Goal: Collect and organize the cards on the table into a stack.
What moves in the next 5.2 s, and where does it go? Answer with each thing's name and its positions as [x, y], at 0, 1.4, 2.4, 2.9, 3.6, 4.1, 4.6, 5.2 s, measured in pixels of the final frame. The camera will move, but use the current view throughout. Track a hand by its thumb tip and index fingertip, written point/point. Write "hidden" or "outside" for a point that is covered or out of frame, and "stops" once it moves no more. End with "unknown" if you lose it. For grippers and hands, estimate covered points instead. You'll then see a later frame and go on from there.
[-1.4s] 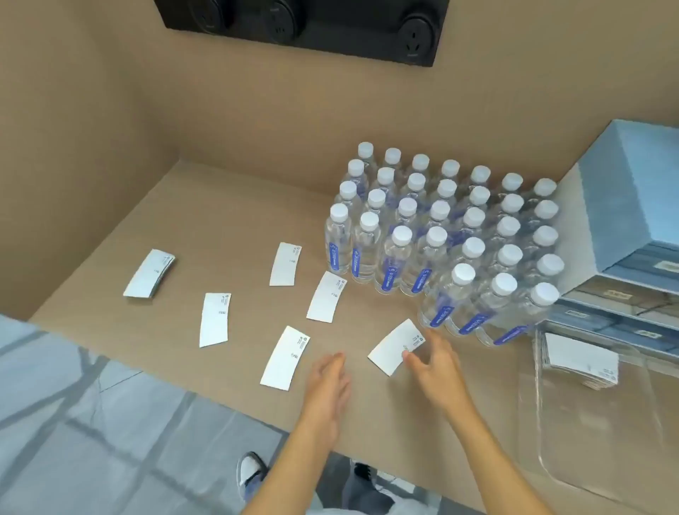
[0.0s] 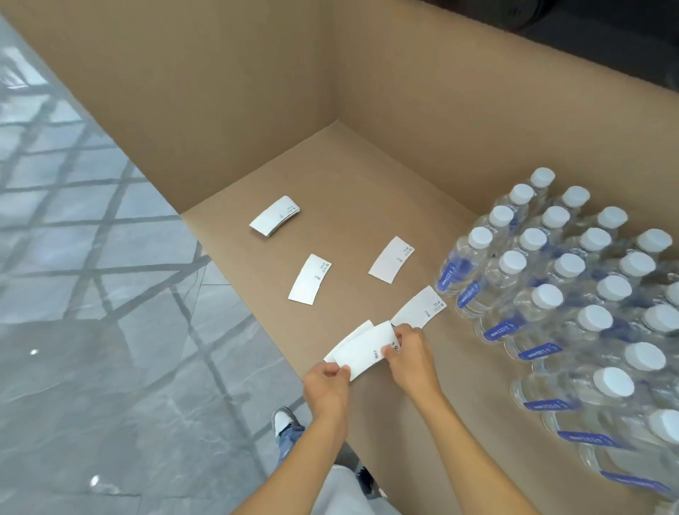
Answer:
white card: [365, 350] [399, 318] [391, 312] [372, 261] [373, 249] [325, 262] [303, 277] [331, 260]
white card: [346, 340] [404, 348] [392, 345] [382, 297] [391, 284] [349, 292] [333, 304] [347, 295]
left hand: [346, 368]/[343, 369] [383, 343]/[380, 341] [375, 334]/[368, 331] [361, 287]/[354, 283] [370, 273]/[366, 271] [324, 291]/[315, 288] [304, 304]/[296, 304] [315, 273]/[313, 275]
right hand: [389, 348]/[389, 336] [420, 320]/[428, 308] [412, 321]/[412, 312] [398, 262]/[396, 257] [397, 242]/[394, 241] [347, 252]/[347, 248] [327, 264]/[328, 263] [353, 265]/[354, 268]

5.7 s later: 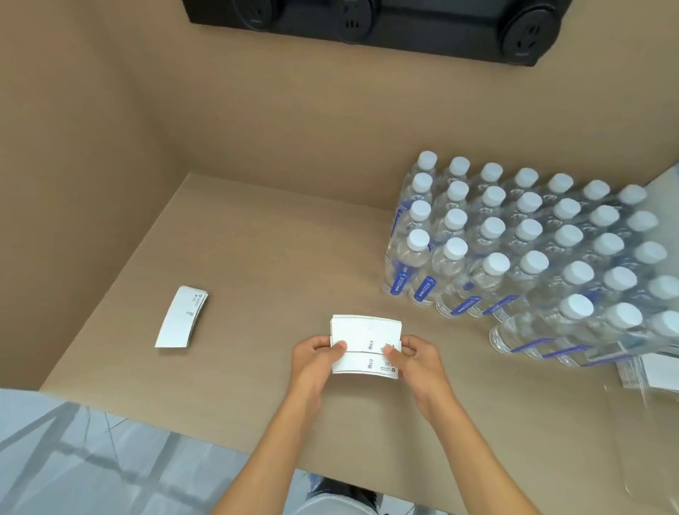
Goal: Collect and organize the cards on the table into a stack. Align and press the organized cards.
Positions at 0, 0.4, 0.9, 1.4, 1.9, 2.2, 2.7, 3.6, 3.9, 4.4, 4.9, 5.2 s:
white card: [366, 338] [386, 348] [385, 356] [385, 357] [385, 357] [385, 358] [387, 356] [309, 349] [241, 333] [166, 325] [163, 317] [167, 315]
white card: [365, 364] [381, 373] hidden hidden hidden hidden hidden hidden hidden hidden hidden hidden
left hand: [345, 347]/[342, 346] [361, 354]/[362, 348] [355, 358]/[357, 345] [372, 358]/[369, 331] [365, 345]/[379, 346] [377, 349]/[380, 346] [368, 360]/[374, 336] [297, 357]/[282, 358] [227, 346]/[216, 354] [161, 338]/[152, 353] [158, 330]/[149, 344] [159, 325]/[156, 338]
right hand: [384, 350]/[382, 348] [404, 364]/[403, 359] [403, 370]/[402, 353] [403, 359]/[399, 347] [409, 352]/[395, 354] [408, 352]/[395, 356] [396, 365]/[404, 345] [322, 337]/[325, 329] [257, 320]/[259, 314] [172, 305]/[176, 301] [174, 298]/[179, 289] [174, 301]/[189, 286]

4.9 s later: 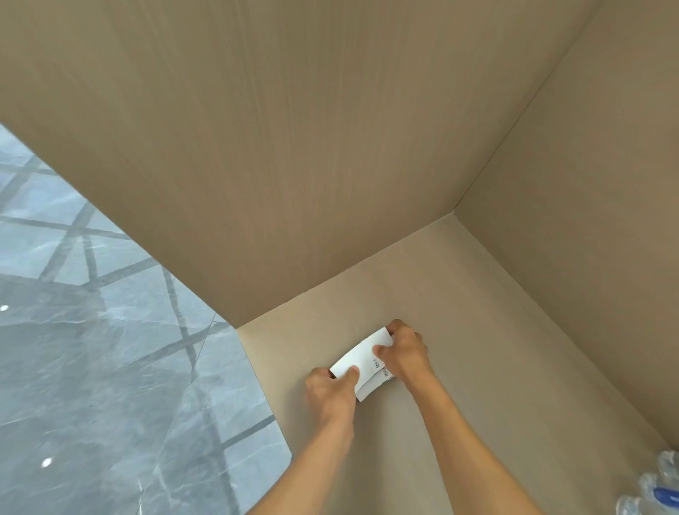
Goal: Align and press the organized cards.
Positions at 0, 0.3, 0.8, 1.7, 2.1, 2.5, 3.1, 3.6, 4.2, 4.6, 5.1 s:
white card: [362, 358] [364, 356] [420, 406] outside outside outside outside outside outside outside outside
stack of white cards: [373, 382] [376, 381] [421, 436] outside outside outside outside outside hidden hidden hidden
left hand: [352, 370]/[342, 383] [357, 367]/[346, 375] [412, 411]/[409, 405] outside outside outside outside outside outside outside outside
right hand: [379, 345]/[385, 335] [376, 347]/[392, 336] [434, 410]/[448, 403] outside outside outside outside outside outside outside outside

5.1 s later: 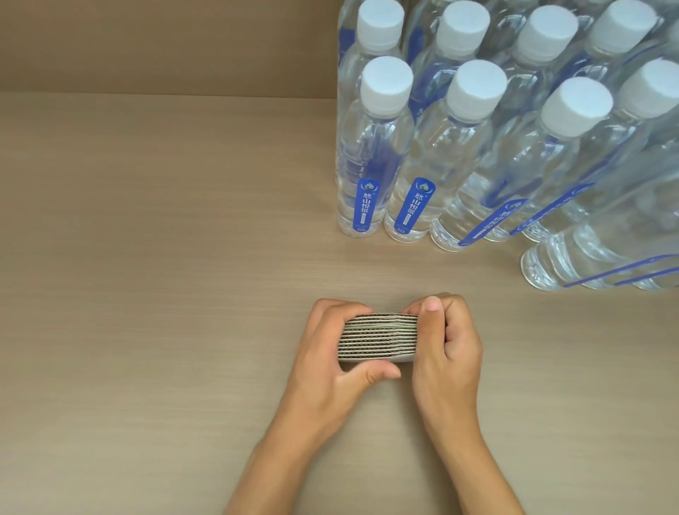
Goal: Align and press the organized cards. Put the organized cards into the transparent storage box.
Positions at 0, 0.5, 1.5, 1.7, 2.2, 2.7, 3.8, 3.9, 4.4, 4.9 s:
white card: [380, 345] [391, 344] [526, 409] [646, 408] outside outside outside outside outside outside
left hand: [403, 359]/[378, 311] [389, 354]/[376, 314] [541, 446]/[479, 394] [648, 441]/[584, 397] outside outside outside outside outside outside
right hand: [434, 299]/[412, 319] [387, 362]/[399, 318] [571, 420]/[523, 391] outside/[644, 401] outside outside outside outside outside outside

